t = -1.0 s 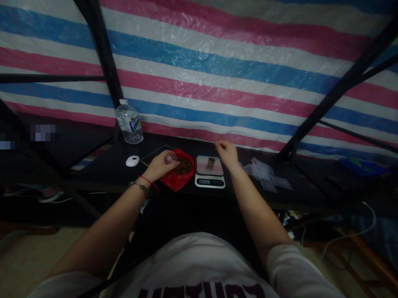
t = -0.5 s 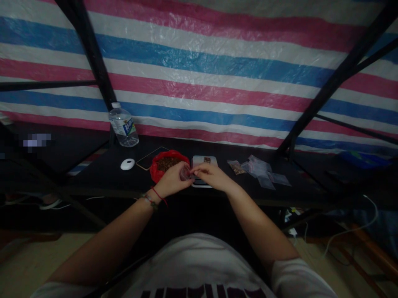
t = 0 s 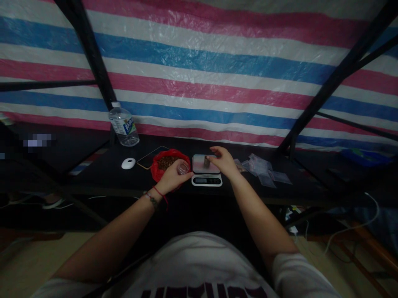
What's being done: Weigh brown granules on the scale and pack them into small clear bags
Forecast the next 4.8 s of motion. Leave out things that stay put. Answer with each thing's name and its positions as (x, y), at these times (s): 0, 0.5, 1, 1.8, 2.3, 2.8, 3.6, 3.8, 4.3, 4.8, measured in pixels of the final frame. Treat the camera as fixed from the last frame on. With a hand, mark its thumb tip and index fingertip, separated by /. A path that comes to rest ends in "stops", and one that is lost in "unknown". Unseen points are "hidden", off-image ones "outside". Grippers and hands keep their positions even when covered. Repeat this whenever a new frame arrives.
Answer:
small clear measuring cup: (207, 161) (207, 160) (200, 172) (200, 174) (211, 159) hidden hidden hidden (204, 162) (204, 162)
small clear zip bag: (183, 169) (177, 165) (191, 176) (195, 180) (191, 176) (191, 176) hidden hidden hidden hidden
left hand: (194, 174)/(188, 167) (187, 167)/(183, 164) (199, 184)/(196, 174) (207, 189)/(205, 173) (204, 184)/(198, 177) (202, 188)/(200, 178) (201, 195)/(202, 186) (202, 196)/(204, 185) (201, 203)/(205, 192) (200, 205)/(205, 191)
right hand: (207, 158)/(209, 149) (206, 161)/(207, 154) (197, 181)/(197, 169) (203, 179)/(194, 166) (209, 165)/(207, 155) (194, 175)/(188, 169) (192, 186)/(190, 186) (192, 189)/(188, 189) stops

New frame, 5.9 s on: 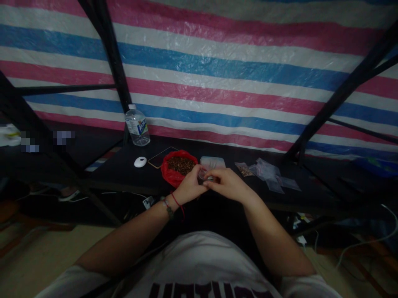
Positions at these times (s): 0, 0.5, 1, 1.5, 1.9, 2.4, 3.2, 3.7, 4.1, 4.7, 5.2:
small clear zip bag: (205, 176) (211, 184) (211, 180) (210, 185) (208, 181) (209, 184) (210, 184) (210, 178) (245, 162) (240, 168) hidden
left hand: (211, 186)/(208, 173) (214, 189)/(217, 185) (214, 188)/(214, 179) (209, 175)/(206, 175) (207, 173)/(203, 175) (209, 176)/(206, 177) (207, 177)/(204, 177) (204, 168)/(202, 167) (178, 152)/(177, 164) (183, 160)/(181, 166) (196, 169)/(196, 167)
right hand: (207, 183)/(206, 185) (222, 175)/(217, 173) (217, 174)/(217, 172) (216, 176)/(215, 176) (214, 176)/(214, 175) (213, 176)/(213, 179) (212, 177)/(214, 180) (211, 182)/(210, 179) (245, 160)/(246, 161) (244, 165)/(244, 164) (231, 166)/(231, 161)

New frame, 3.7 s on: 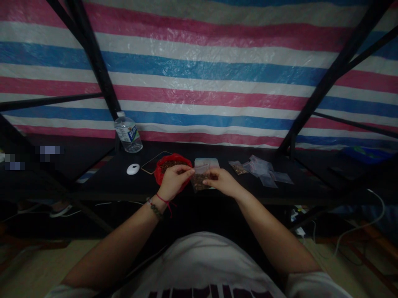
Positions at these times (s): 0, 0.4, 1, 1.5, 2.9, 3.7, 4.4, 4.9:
small clear measuring cup: (206, 165) (206, 165) (206, 165) (206, 165) (182, 169) (179, 168) stops
small clear zip bag: (200, 179) (237, 160) (232, 166) hidden (231, 167) stops
left hand: (195, 170)/(193, 169) (168, 156)/(169, 167) (175, 163)/(174, 169) (189, 171)/(189, 169) (170, 177)/(172, 169) (172, 175)/(173, 165) (166, 171)/(168, 163) (167, 179)/(170, 174)
right hand: (203, 183)/(203, 180) (237, 158)/(238, 159) (237, 164)/(237, 162) (224, 166)/(224, 160) (183, 173)/(179, 171) (179, 173)/(174, 169) (179, 171)/(177, 163) (180, 172)/(174, 170)

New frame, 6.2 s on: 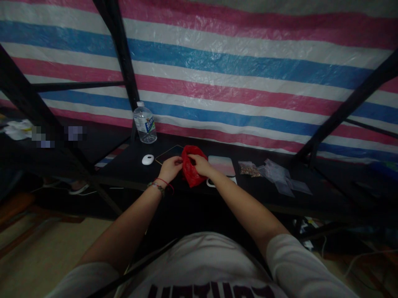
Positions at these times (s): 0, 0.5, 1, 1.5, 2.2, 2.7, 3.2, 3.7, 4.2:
small clear measuring cup: (192, 161) (194, 159) (196, 160) (197, 162) (198, 161) (201, 159) (222, 161) stops
left hand: (183, 164)/(184, 162) (180, 166)/(182, 162) (171, 163)/(175, 159) (188, 166)/(193, 162) (189, 167)/(193, 160) (190, 167)/(194, 155) (188, 169)/(182, 174) (197, 167)/(198, 166) (193, 169)/(192, 165)
right hand: (188, 166)/(183, 157) (192, 164)/(190, 154) (194, 168)/(191, 158) (197, 167)/(189, 159) (196, 165)/(192, 156) (198, 164)/(199, 157) (219, 163)/(223, 152) (246, 160)/(248, 154) (271, 180)/(277, 178)

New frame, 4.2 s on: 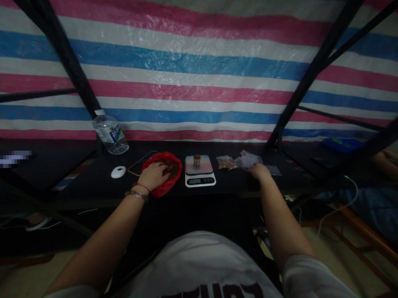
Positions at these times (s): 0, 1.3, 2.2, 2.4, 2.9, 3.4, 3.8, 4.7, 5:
small clear zip bag: (248, 161) (228, 155) (195, 183) (190, 179) (195, 187) (191, 183) (179, 174) (180, 173) (182, 175)
left hand: (170, 173)/(169, 170) (178, 168)/(180, 171) (204, 197)/(194, 165) (199, 187)/(192, 165) (197, 194)/(199, 177) (196, 191)/(195, 175) (186, 178)/(182, 168) (187, 177)/(184, 169) (190, 179)/(186, 170)
right hand: (248, 169)/(253, 167) (236, 152)/(237, 152) (191, 180)/(191, 175) (194, 176)/(196, 171) (196, 190)/(194, 194) (193, 181)/(191, 185) (198, 163)/(201, 153) (196, 166)/(202, 157) (197, 170)/(201, 161)

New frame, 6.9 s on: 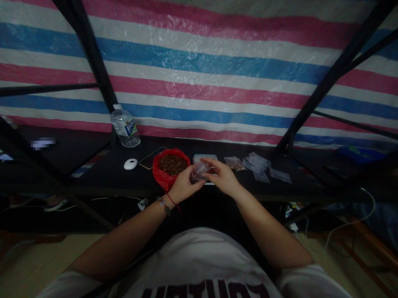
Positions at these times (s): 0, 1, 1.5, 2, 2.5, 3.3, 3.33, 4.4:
small clear measuring cup: (203, 168) (178, 167) (170, 167) (173, 167) (173, 165) (172, 167) (172, 167) (175, 161)
small clear zip bag: (196, 175) (153, 150) (151, 152) (158, 155) stops
left hand: (205, 181)/(201, 172) (160, 149)/(157, 146) (158, 150)/(156, 150) (166, 154)/(164, 153) stops
right hand: (204, 175)/(200, 160) (196, 156)/(194, 144) (172, 175)/(163, 169) (177, 172)/(172, 172) (177, 169)/(172, 171) (178, 174)/(170, 172) (178, 174)/(171, 171) (177, 166)/(172, 166)

